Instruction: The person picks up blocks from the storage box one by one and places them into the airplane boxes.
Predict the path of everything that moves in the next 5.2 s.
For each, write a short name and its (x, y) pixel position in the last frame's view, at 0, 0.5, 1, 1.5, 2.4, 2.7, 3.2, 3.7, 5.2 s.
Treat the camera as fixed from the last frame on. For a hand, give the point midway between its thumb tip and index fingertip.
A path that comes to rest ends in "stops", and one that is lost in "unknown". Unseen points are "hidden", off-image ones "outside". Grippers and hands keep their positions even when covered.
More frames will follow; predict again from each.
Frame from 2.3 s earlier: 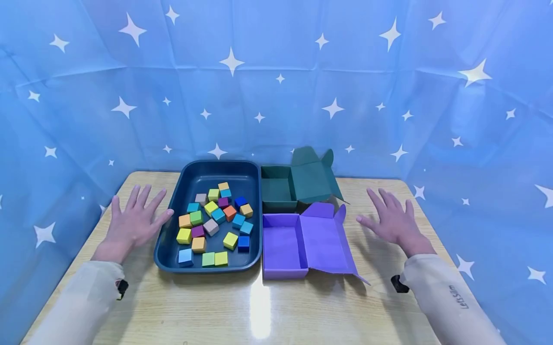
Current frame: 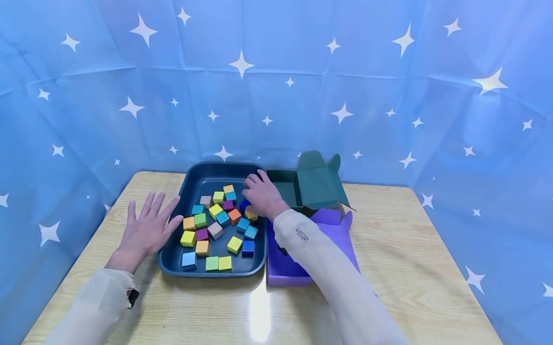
dark blue block: (245, 206) (244, 206) (244, 204) (243, 204) (266, 175) (273, 175) (274, 178) (272, 179) hidden
right hand: (251, 202) (249, 202) (249, 203) (249, 205) (271, 174) (280, 174) (280, 178) (278, 181) (260, 179)

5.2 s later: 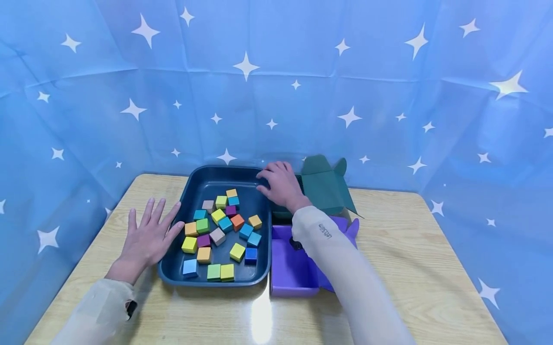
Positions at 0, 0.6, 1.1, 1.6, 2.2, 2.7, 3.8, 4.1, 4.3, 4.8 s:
yellow-orange block: (255, 221) (255, 221) (254, 221) (253, 221) (250, 203) (279, 182) (283, 188) stops
right hand: (264, 183) (252, 212) (258, 224) (258, 225) (257, 205) (285, 183) (290, 190) stops

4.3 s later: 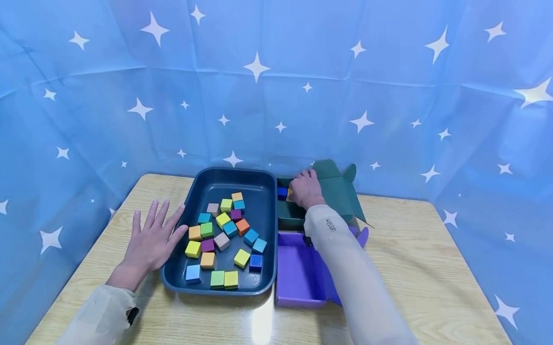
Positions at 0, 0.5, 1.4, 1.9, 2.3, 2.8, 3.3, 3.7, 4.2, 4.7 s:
purple block: (236, 215) (236, 215) (236, 215) (236, 215) (236, 215) (235, 215) (234, 214) (241, 204) (284, 187) (301, 189)
right hand: (296, 195) (298, 192) (257, 199) (241, 201) (239, 211) (238, 216) (238, 216) (246, 206) (288, 189) (306, 191)

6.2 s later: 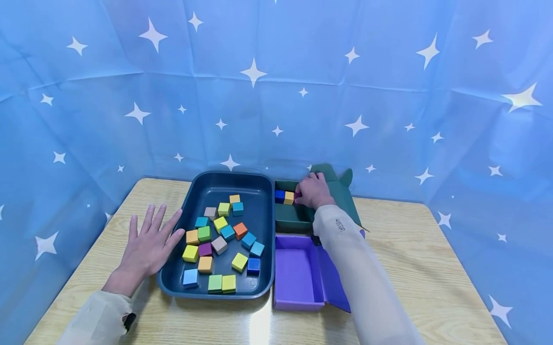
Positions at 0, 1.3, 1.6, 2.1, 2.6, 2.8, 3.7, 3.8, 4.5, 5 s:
bright orange block: (240, 230) (240, 230) (240, 230) (239, 230) (239, 231) (240, 231) (254, 210) (261, 203) (288, 199) (283, 201)
right hand: (303, 199) (255, 211) (245, 223) (243, 232) (242, 233) (242, 233) (258, 212) (266, 205) (292, 198) (288, 200)

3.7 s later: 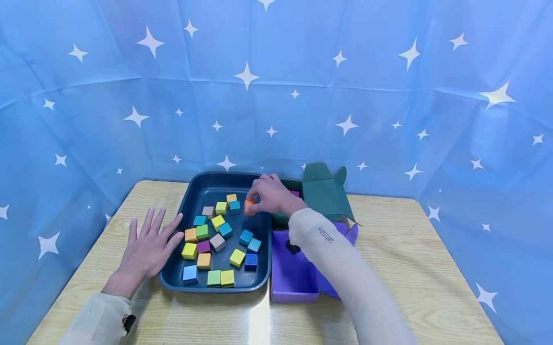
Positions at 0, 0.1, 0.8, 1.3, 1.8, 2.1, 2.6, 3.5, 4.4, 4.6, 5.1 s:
bright orange block: (250, 207) (257, 200) (282, 196) (278, 198) stops
right hand: (254, 209) (261, 202) (286, 195) (283, 197) (281, 201) (280, 201) (281, 204) (282, 199) (247, 221) (247, 229) (252, 238)

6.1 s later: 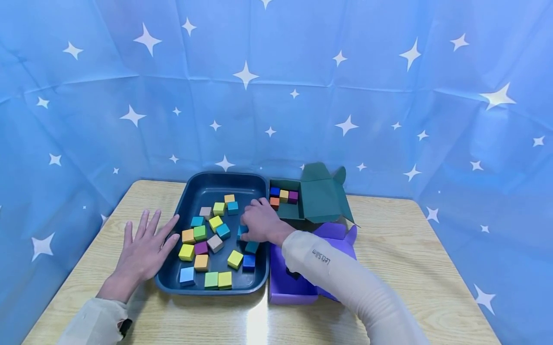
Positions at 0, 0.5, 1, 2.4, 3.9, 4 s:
teal block: (243, 232) (256, 204) (288, 196) (284, 201) stops
right hand: (248, 234) (263, 205) (291, 197) (288, 203) (231, 229) (231, 229)

